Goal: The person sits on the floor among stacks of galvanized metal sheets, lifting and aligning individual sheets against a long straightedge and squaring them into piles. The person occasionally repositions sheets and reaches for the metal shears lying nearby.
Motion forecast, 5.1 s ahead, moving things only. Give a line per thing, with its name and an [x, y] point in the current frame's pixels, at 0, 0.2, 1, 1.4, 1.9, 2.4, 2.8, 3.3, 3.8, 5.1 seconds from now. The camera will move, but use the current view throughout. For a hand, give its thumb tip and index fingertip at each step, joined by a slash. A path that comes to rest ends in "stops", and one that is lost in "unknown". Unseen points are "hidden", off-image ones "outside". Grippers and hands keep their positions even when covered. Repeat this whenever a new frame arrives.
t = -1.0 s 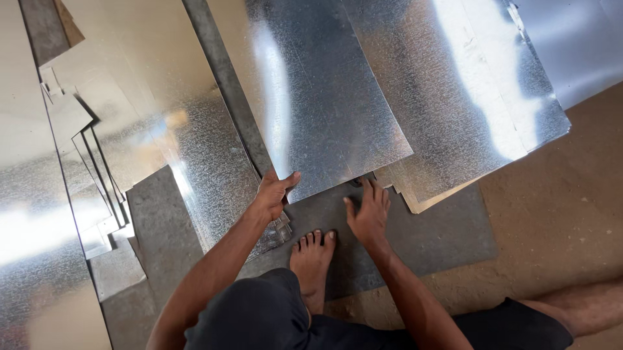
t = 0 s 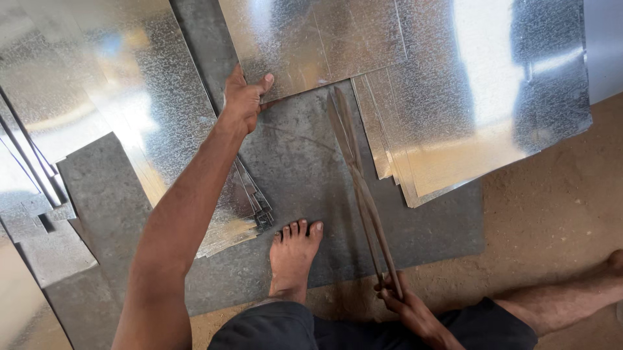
galvanized metal sheet: [311, 44] [315, 57] [313, 68] [309, 57] [305, 55] [311, 74] [313, 92] [309, 92] [312, 109] [306, 124]
long metal shears: [360, 185] [351, 171] [347, 178] [344, 174] [346, 176] [348, 177] [350, 171] [349, 174] [347, 172] [333, 115]
left hand: [275, 74]/[263, 56] [276, 96]/[264, 78] [270, 105]/[260, 86] [268, 98]/[261, 88] [272, 102]/[258, 86] [283, 145]/[271, 132] [291, 174]/[285, 160] [284, 146]/[272, 137] [297, 191]/[291, 181] [300, 224]/[301, 209]
right hand: [384, 286]/[383, 279] [374, 274]/[367, 273] [366, 276]/[360, 267] [366, 271]/[367, 267] [366, 271]/[371, 282] [369, 269]/[372, 280] [375, 264]/[379, 251] [368, 263]/[371, 271] [367, 265]/[373, 271] [361, 225]/[370, 204]

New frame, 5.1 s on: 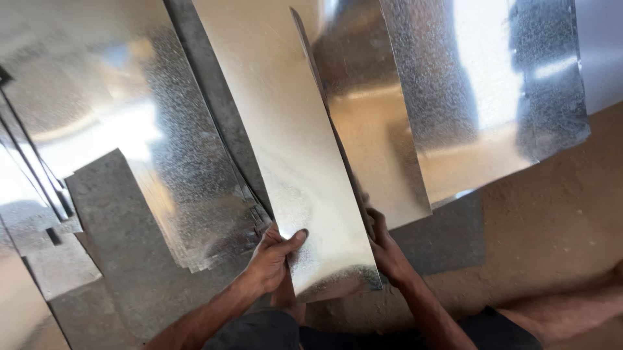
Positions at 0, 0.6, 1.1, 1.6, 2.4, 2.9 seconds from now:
galvanized metal sheet: [307, 136] [295, 130] [292, 133] [296, 133] [289, 124] [251, 100]
long metal shears: [333, 126] [337, 124] [333, 107] [341, 109] [335, 81] [317, 58]
left hand: [301, 234]/[303, 219] [308, 229]/[307, 216] [310, 236]/[310, 219] [311, 239]/[311, 220] [315, 240]/[315, 216] [256, 204]/[252, 197]
right hand: [362, 235]/[371, 214] [365, 224]/[368, 218] [353, 198]/[355, 201] [352, 164]/[360, 152] [334, 109]/[335, 106] [338, 140]/[353, 143]

